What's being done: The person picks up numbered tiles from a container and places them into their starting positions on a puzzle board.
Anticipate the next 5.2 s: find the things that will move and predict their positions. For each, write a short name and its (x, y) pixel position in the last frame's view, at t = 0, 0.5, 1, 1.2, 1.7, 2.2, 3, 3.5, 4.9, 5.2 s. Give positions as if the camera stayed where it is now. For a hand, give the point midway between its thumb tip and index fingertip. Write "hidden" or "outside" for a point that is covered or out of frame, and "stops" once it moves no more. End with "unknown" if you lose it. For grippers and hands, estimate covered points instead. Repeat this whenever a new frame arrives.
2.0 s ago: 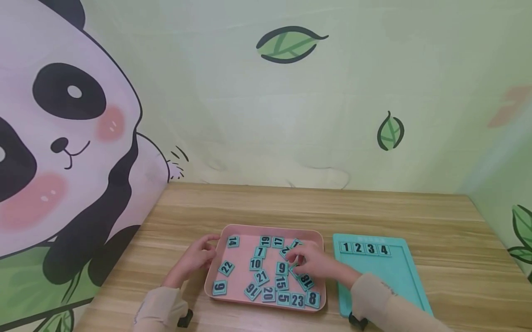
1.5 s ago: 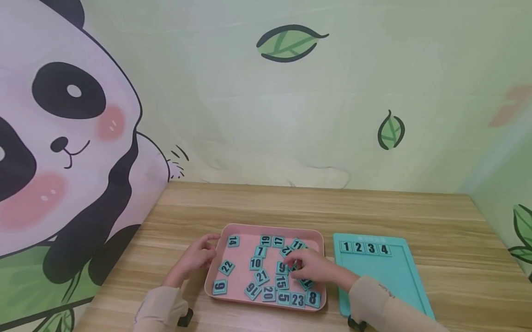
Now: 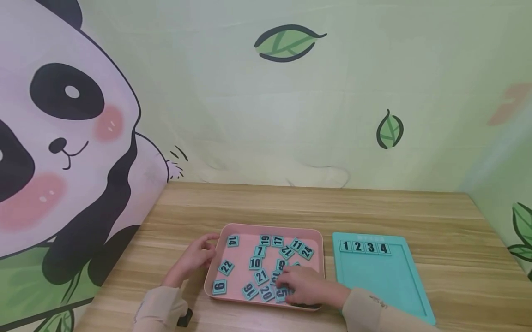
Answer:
teal number 5 tile: (282, 295) (280, 283) (281, 281) (280, 280) (284, 278) (289, 269) (336, 251) (368, 242) (399, 248) (398, 248)
right hand: (275, 284) (273, 269) (273, 270) (271, 270) (276, 267) (283, 262) (326, 244) (356, 236) (384, 241) (383, 242)

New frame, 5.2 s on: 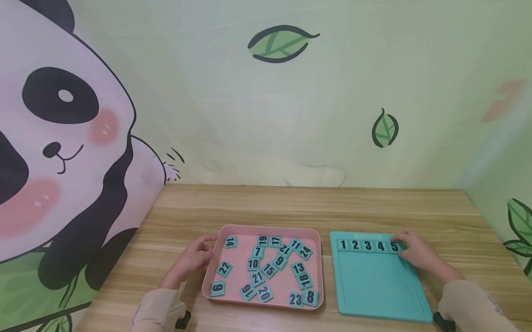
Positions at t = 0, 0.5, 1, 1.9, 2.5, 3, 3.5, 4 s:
teal number 6 tile: (279, 261) (279, 261) (279, 261) (279, 261) (280, 262) (284, 269) (279, 275) (283, 265)
right hand: (381, 240) (367, 234) (337, 237) (290, 247) (272, 257) (279, 260) (274, 265) (278, 258)

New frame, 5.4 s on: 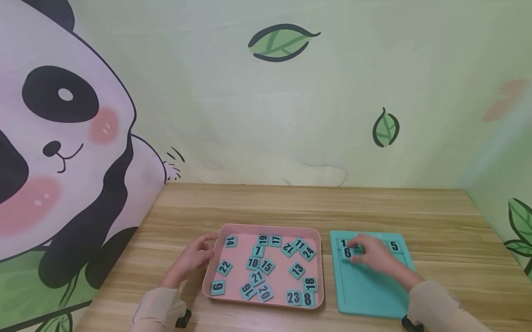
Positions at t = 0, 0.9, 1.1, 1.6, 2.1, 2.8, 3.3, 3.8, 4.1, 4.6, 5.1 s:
teal number 7 tile: (258, 252) (258, 252) (258, 252) (258, 252) (257, 251) (272, 255) (274, 256) (274, 255) (277, 252) (304, 245) (339, 243)
right hand: (338, 245) (331, 243) (322, 237) (280, 244) (257, 259) (269, 253) (269, 248) (270, 249) (272, 247) (298, 240) (330, 238)

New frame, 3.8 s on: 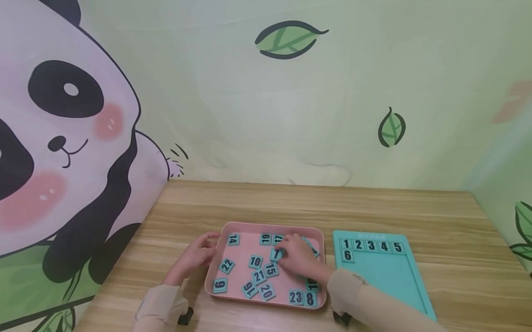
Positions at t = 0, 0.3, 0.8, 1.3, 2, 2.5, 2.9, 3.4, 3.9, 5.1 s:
teal number 7 tile: (277, 255) (280, 251) (307, 245) (342, 244) (362, 255) stops
teal number 8 tile: (310, 299) (310, 299) (310, 299) (310, 299) (310, 299) (310, 299) (310, 299) (310, 299) (311, 298) (303, 281)
right hand: (272, 248) (275, 246) (301, 239) (333, 238) (351, 248) (349, 249) (340, 241) (315, 254) (298, 279) (295, 273)

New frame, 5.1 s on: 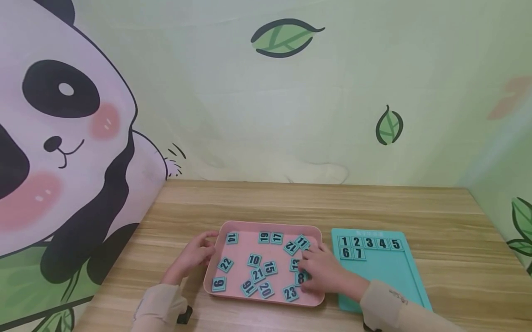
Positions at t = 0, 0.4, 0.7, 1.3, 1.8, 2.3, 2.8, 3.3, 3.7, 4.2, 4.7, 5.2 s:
teal number 8 tile: (302, 279) (299, 281) (295, 283) (310, 259) (342, 245) (365, 246) (374, 253) stops
right hand: (294, 271) (291, 274) (287, 275) (303, 253) (331, 241) (352, 240) (360, 247) (358, 247) (338, 238) (291, 243) (242, 270) (217, 282)

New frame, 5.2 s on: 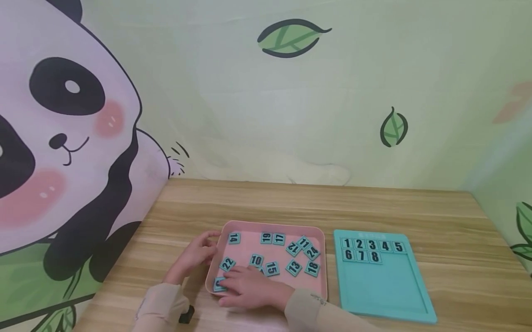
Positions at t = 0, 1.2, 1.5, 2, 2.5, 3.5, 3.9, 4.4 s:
teal number 9 tile: (219, 284) (221, 286) (226, 287) (239, 287) (240, 284) (244, 276) (253, 269) (283, 265)
right hand: (220, 282) (214, 278) (222, 275) (239, 275) (239, 275) (241, 266) (250, 261) (277, 256)

